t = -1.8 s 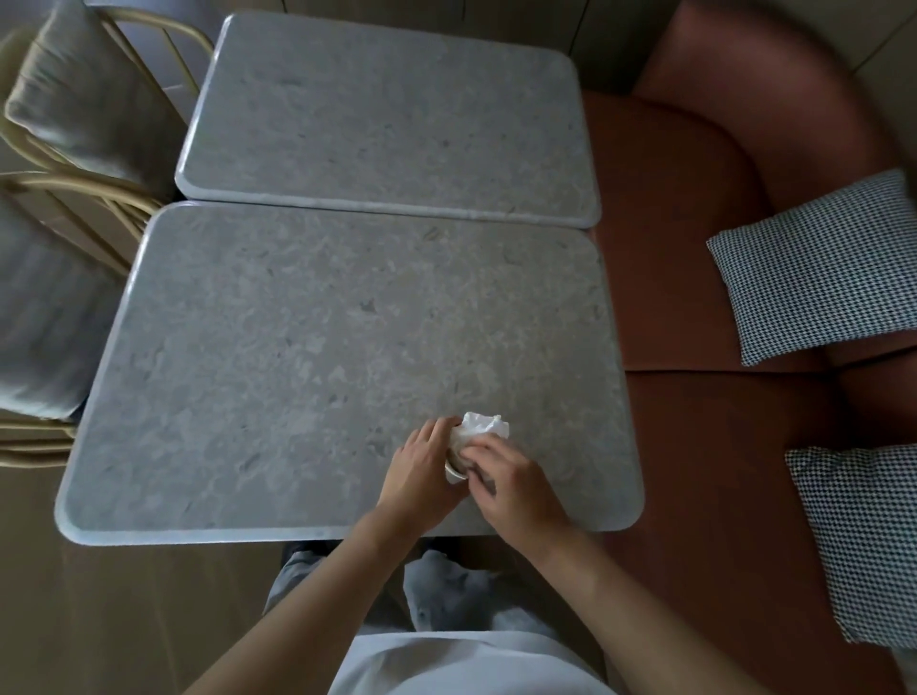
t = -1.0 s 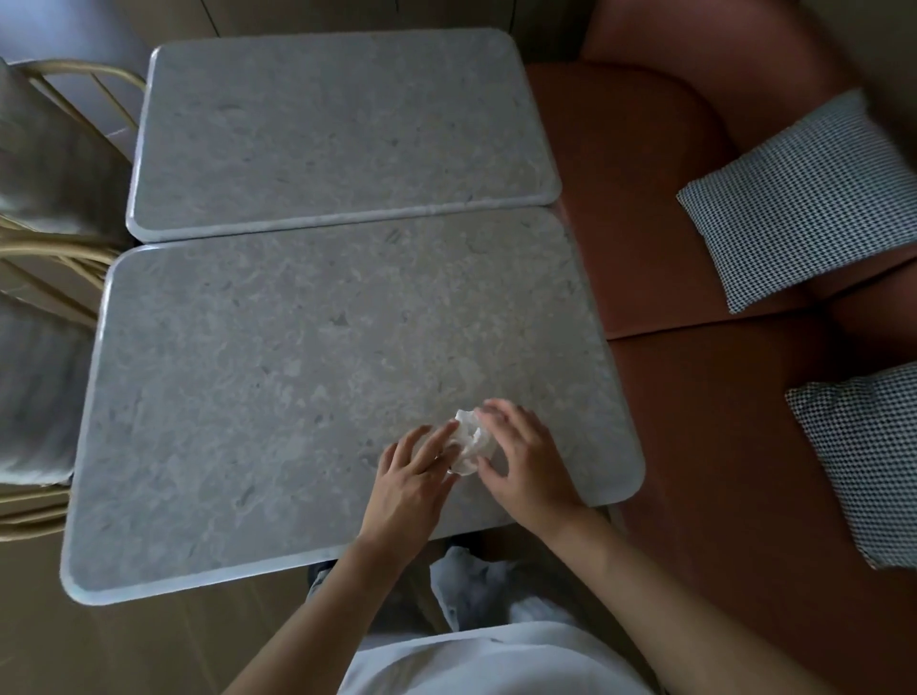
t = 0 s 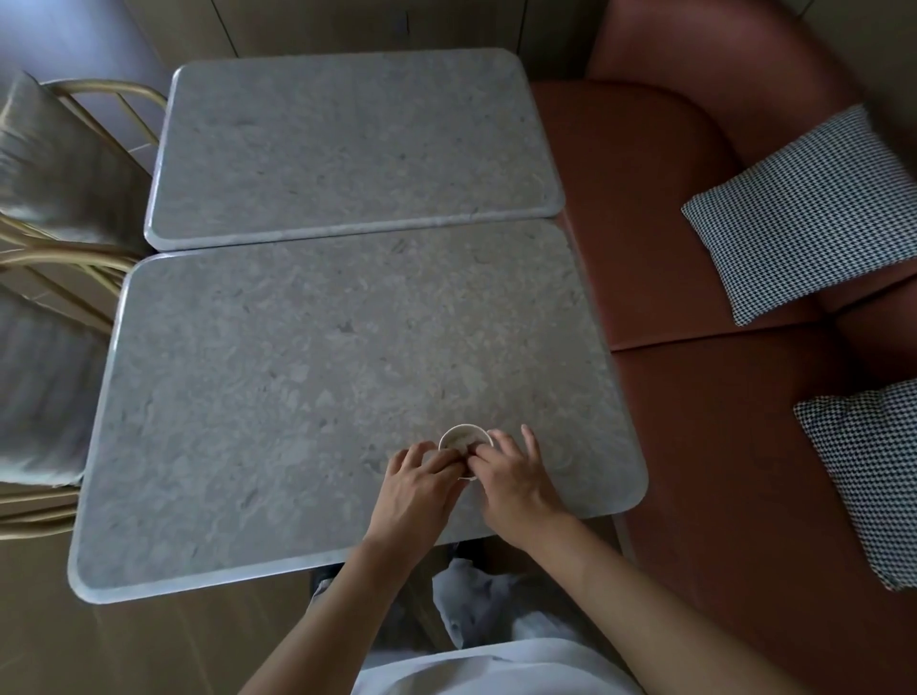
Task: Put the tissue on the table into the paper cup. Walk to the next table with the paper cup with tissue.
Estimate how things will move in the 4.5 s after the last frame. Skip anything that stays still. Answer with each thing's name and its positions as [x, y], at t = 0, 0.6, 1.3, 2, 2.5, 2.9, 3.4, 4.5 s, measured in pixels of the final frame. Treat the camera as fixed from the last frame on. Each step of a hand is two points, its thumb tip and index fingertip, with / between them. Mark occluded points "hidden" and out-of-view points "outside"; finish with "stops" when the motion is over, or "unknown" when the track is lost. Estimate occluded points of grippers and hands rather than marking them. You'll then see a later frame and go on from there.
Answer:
crumpled white tissue: [466, 449] [467, 454] [460, 452] [140, 405] outside outside hidden hidden
stack of red paper cups: [466, 450] [467, 451] [460, 453] [162, 412] outside outside hidden hidden
left hand: [462, 483]/[467, 467] [455, 485]/[459, 469] [472, 478]/[448, 420] [172, 431]/[120, 372] outside outside unknown
right hand: [483, 482]/[465, 465] [509, 476]/[483, 458] [508, 467]/[481, 438] [213, 463]/[210, 391] outside outside outside unknown

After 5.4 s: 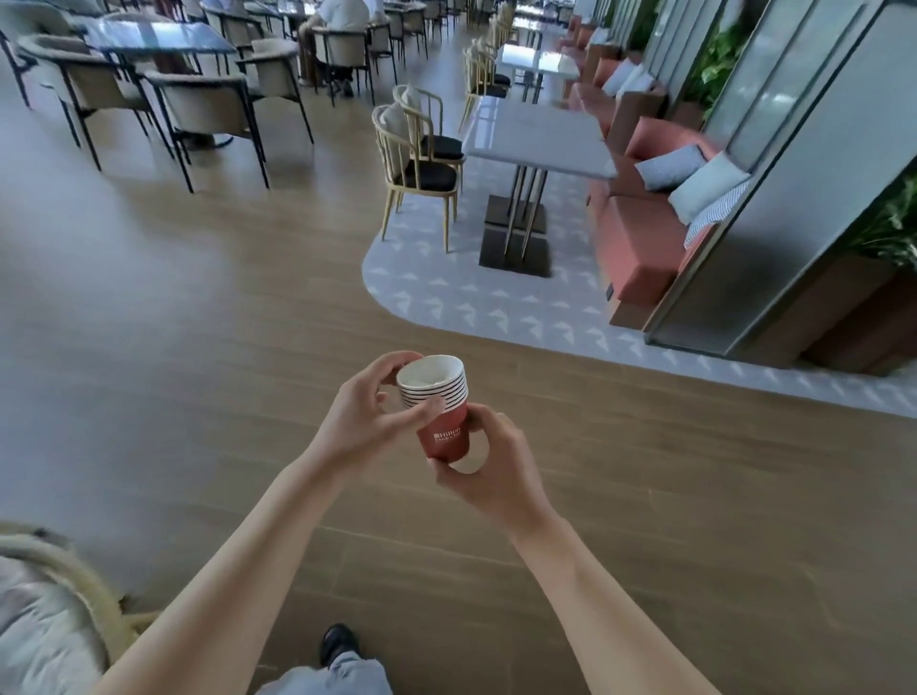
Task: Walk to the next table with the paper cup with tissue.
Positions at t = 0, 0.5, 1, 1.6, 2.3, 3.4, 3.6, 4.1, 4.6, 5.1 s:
stack of red paper cups: [437, 406] [244, 276] [73, 262] [85, 198] [38, 170] outside outside outside outside outside
left hand: [440, 401]/[429, 363] [229, 257]/[228, 240] [51, 242]/[37, 230] [81, 179]/[46, 176] [30, 145]/[1, 152] outside outside outside outside outside
right hand: [434, 465]/[451, 416] [254, 330]/[266, 290] [105, 309]/[104, 272] [113, 233]/[103, 209] [71, 201]/[58, 183] outside outside outside outside outside

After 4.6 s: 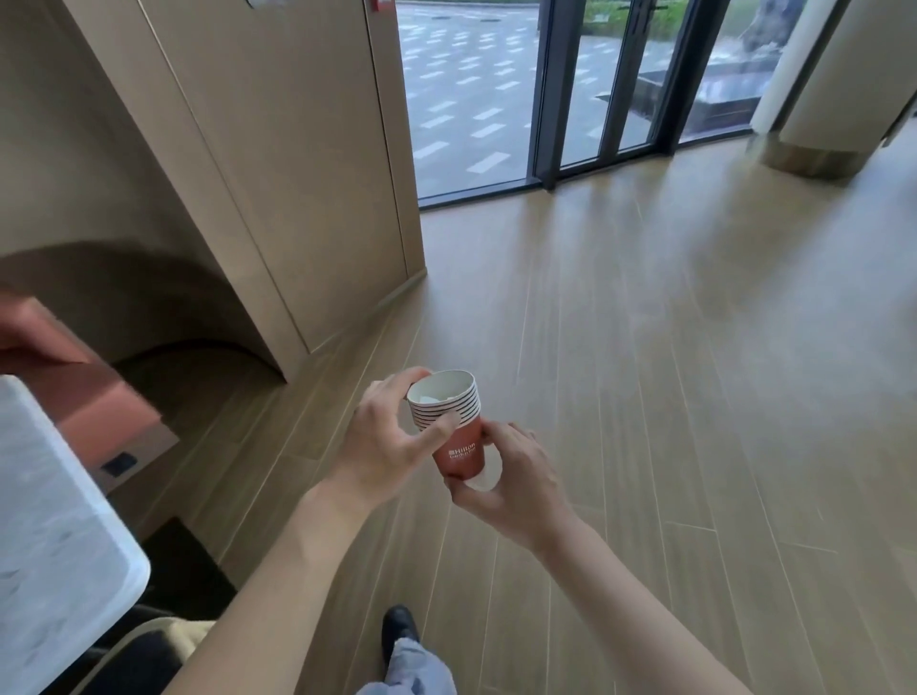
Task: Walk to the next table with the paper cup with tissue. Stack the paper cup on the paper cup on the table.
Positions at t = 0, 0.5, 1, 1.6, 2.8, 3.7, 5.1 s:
stack of red paper cups: [450, 421] [381, 295] [179, 158] [67, 125] outside outside outside
left hand: [455, 413]/[439, 379] [377, 275]/[372, 260] [160, 137]/[152, 120] [53, 100]/[28, 88] outside outside outside
right hand: [450, 479]/[464, 433] [384, 343]/[398, 314] [196, 201]/[201, 172] [96, 168]/[91, 141] [30, 214]/[8, 203] outside outside

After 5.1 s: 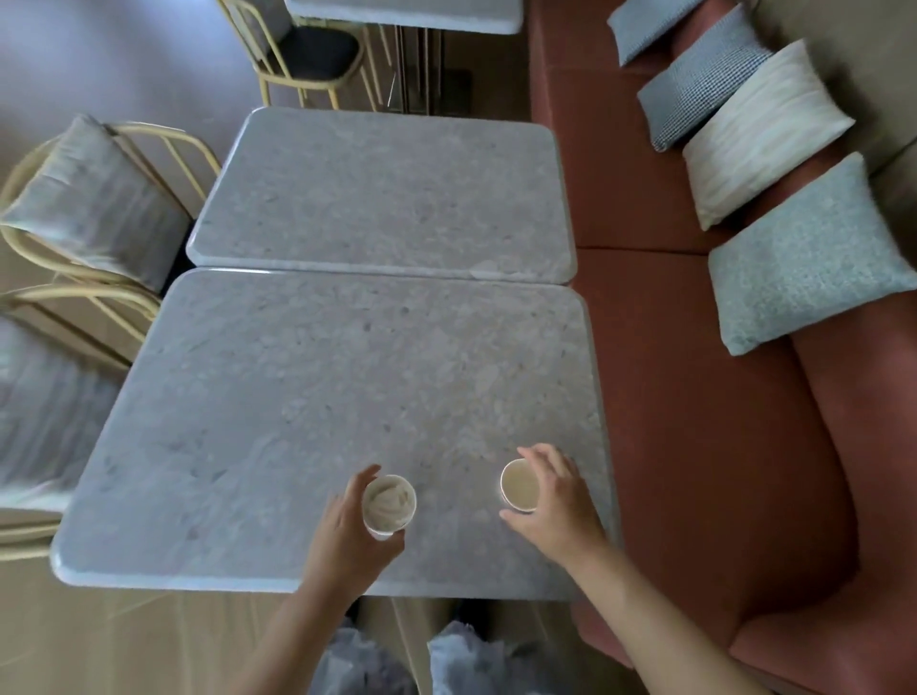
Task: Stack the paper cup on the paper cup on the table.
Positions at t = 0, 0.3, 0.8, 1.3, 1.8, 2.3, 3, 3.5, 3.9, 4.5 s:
crumpled white tissue: [387, 506] [381, 520] [367, 539] [354, 495] [426, 504] [392, 518] [384, 527] [385, 524] [406, 473] hidden
stack of red paper cups: [388, 507] [381, 522] [369, 539] [368, 498] [436, 512] [405, 524] [391, 529] [395, 527] [412, 477] [430, 37]
single red paper cup: [520, 486] [518, 491] [449, 520] [443, 526] [444, 526] [431, 532] [423, 531] [426, 531] [436, 492] [452, 141]
left hand: [405, 540]/[381, 475] [399, 555]/[381, 495] [384, 569]/[365, 515] [376, 526]/[352, 474] [446, 543]/[434, 487] [414, 549]/[401, 498] [401, 559]/[394, 506] [403, 557]/[399, 503] [423, 505]/[414, 447] [492, 33]/outside
right hand: [498, 518]/[517, 455] [494, 514]/[522, 460] [449, 545]/[436, 486] [442, 554]/[440, 477] [463, 567]/[472, 489] [451, 559]/[445, 487] [424, 552]/[415, 503] [425, 552]/[418, 502] [422, 513]/[427, 466] [420, 189]/[446, 106]

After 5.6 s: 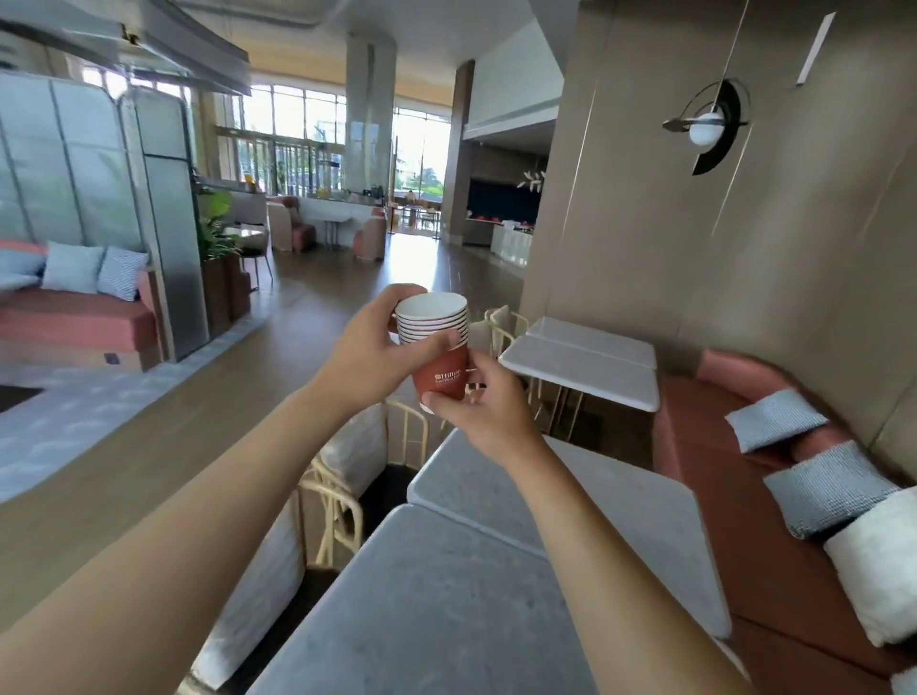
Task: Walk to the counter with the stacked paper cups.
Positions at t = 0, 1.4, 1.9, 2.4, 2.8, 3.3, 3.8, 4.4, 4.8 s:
stack of red paper cups: [436, 338] outside [17, 333] [65, 318] [48, 293] [20, 266] [101, 260] [205, 250] [225, 248]
single red paper cup: [443, 374] outside [28, 357] [70, 337] [52, 310] [25, 281] [105, 272] [207, 260] [226, 257]
left hand: [450, 339]/[432, 304] outside [26, 326]/[19, 319] [65, 312]/[66, 304] [46, 289]/[51, 281] [10, 260]/[15, 256] [98, 256]/[96, 248] [203, 246]/[204, 242] [223, 245]/[226, 241]
right hand: [425, 395]/[438, 354] outside [14, 376]/[33, 360] [60, 352]/[78, 337] [44, 325]/[65, 309] [21, 295]/[39, 281] [97, 282]/[113, 273] [201, 270]/[212, 261] [221, 264]/[231, 258]

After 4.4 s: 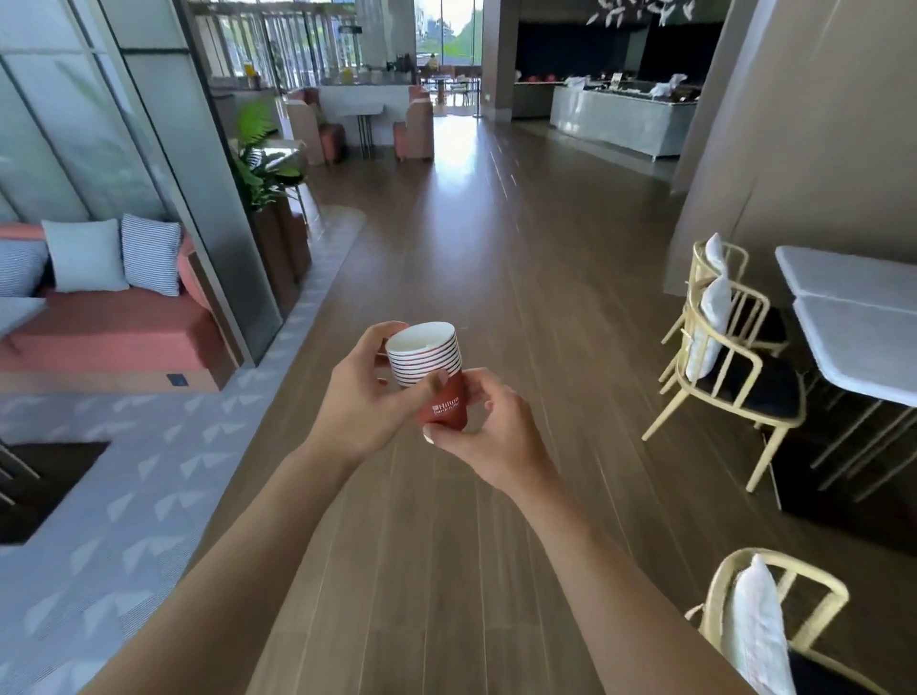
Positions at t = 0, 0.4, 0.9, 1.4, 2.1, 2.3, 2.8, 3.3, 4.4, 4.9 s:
stack of red paper cups: [427, 364] [425, 300] [349, 235] [323, 230] [398, 190] [409, 182] [419, 172] [389, 147] [422, 132] [449, 131]
single red paper cup: [443, 403] [434, 329] [356, 256] [333, 245] [404, 202] [414, 194] [421, 182] [391, 156] [424, 140] [451, 138]
left hand: [441, 375]/[413, 333] [430, 303]/[419, 277] [348, 237]/[346, 223] [318, 223]/[317, 219] [399, 187]/[394, 182] [413, 180]/[406, 174] [418, 170]/[417, 167] [388, 144]/[388, 142] [424, 129]/[420, 128] [451, 128]/[449, 127]
right hand: [428, 430]/[447, 391] [423, 348]/[440, 323] [350, 273]/[363, 254] [329, 260]/[340, 244] [399, 210]/[408, 202] [409, 202]/[418, 194] [416, 190]/[424, 184] [387, 162]/[394, 157] [421, 146]/[426, 141] [447, 143]/[453, 140]

